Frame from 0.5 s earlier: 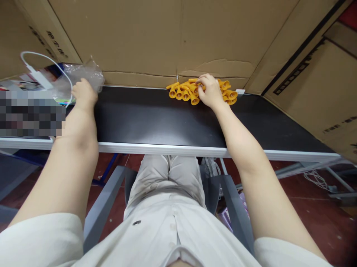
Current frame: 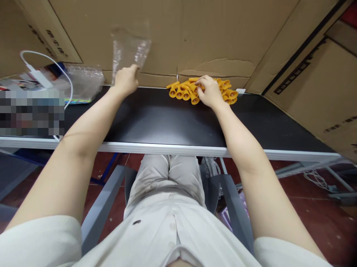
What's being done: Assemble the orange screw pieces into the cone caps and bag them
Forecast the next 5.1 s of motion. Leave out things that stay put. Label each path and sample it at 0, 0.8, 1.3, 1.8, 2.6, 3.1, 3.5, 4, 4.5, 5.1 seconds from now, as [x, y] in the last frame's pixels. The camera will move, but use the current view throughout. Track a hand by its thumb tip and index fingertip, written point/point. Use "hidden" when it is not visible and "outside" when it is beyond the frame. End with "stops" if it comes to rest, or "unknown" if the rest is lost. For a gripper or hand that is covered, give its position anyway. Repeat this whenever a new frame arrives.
clear plastic bag with colorful header: [131, 53] [139, 80] [142, 91] [141, 91] [139, 92] [139, 91] [139, 92] [139, 92] [139, 93] [144, 87]
orange cone cap with screw piece: hidden hidden hidden [178, 90] [172, 88] [174, 76] [168, 95] [169, 101] [171, 99] [168, 91]
right hand: [195, 87]/[190, 85] [192, 92]/[189, 93] [189, 95]/[185, 95] [177, 101]/[171, 94] [171, 95]/[169, 91] [178, 84]/[175, 78] [173, 99]/[170, 91] [178, 107]/[176, 103] [177, 103]/[177, 101] [173, 96]/[173, 92]

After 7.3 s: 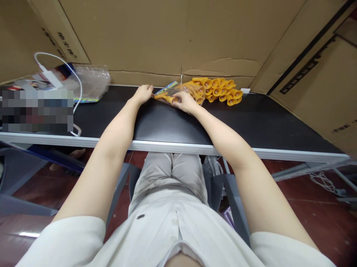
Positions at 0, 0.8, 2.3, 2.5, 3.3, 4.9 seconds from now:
clear plastic bag with colorful header: [177, 93] [178, 94] [153, 96] [152, 96] [152, 96] [163, 100]
orange cone cap with screw piece: [166, 98] [164, 100] [144, 100] [144, 100] [145, 99] [158, 104]
orange cone cap with screw piece: hidden hidden [184, 93] [175, 95] [185, 82] [165, 94]
left hand: [151, 85]/[154, 89] [155, 92]/[158, 93] [139, 95]/[135, 89] [140, 94]/[136, 89] [138, 93]/[137, 90] [154, 101]/[158, 98]
right hand: [172, 104]/[170, 98] [167, 106]/[166, 99] [183, 101]/[180, 91] [182, 101]/[182, 91] [189, 81]/[187, 77] [174, 101]/[172, 94]

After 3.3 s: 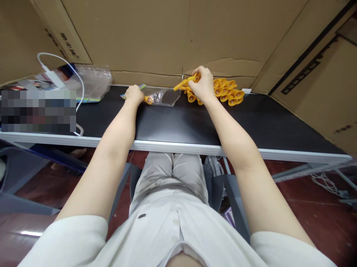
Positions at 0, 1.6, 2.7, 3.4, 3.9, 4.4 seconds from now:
clear plastic bag with colorful header: [153, 96] [164, 100] [164, 99] [162, 98] stops
orange cone cap with screw piece: [146, 99] [159, 104] [159, 103] [158, 102] stops
orange cone cap with screw piece: [186, 82] [167, 94] [165, 94] stops
left hand: [140, 93]/[138, 90] [155, 101]/[159, 98] [154, 101]/[156, 96] [151, 102]/[154, 95] unknown
right hand: [190, 81]/[188, 77] [175, 101]/[173, 94] [172, 105]/[168, 100] [160, 107]/[161, 104] [162, 110]/[159, 104] unknown

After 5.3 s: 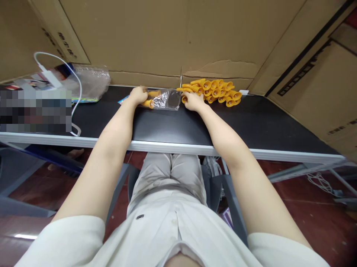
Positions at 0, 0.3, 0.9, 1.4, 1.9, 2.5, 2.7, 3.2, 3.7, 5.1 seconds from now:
orange cone cap with screw piece: [185, 97] [184, 97] [185, 85] [173, 99] [176, 104] [180, 100] [177, 99] [174, 98] [174, 96] [161, 95]
left hand: [146, 93]/[147, 89] [148, 97]/[151, 94] [148, 97]/[151, 94] [148, 98]/[152, 93] [148, 97]/[151, 94] [146, 97]/[148, 95] [145, 97]/[149, 94] [153, 97]/[154, 97] [153, 97]/[156, 98] [148, 88]/[149, 89]
right hand: [186, 102]/[180, 97] [186, 101]/[179, 95] [188, 77]/[185, 79] [172, 97]/[169, 98] [183, 102]/[176, 101] [186, 96]/[180, 96] [182, 95]/[177, 95] [181, 100]/[180, 101] [182, 100]/[180, 96] [172, 103]/[169, 101]

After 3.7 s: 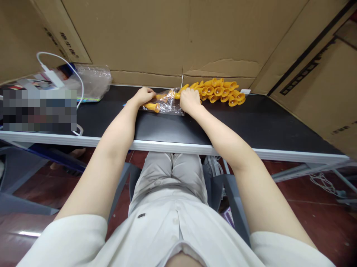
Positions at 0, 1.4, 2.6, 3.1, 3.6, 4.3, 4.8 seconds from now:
orange cone cap with screw piece: [176, 96] [162, 95] hidden [158, 94] stops
orange cone cap with screw piece: hidden [195, 102] [187, 102] [181, 101] [180, 102] [188, 83] [183, 100]
left hand: [154, 97]/[157, 97] [149, 87]/[150, 89] unknown
right hand: [184, 99]/[181, 96] [173, 103]/[170, 101] [188, 97]/[184, 98] [185, 102]/[179, 95] [186, 102]/[179, 96] [186, 89]/[185, 85] [190, 105]/[186, 101]

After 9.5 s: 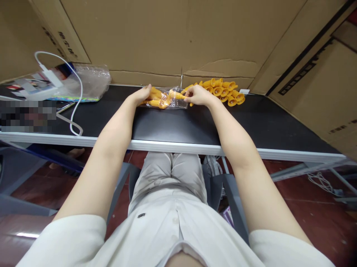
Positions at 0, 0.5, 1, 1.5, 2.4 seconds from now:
orange cone cap with screw piece: [180, 96] [175, 97] [176, 100] [174, 99] [170, 97]
right hand: [184, 102]/[186, 101] [182, 103]/[183, 101] [180, 102]/[180, 99] [178, 99]/[176, 93] [177, 93]/[178, 93]

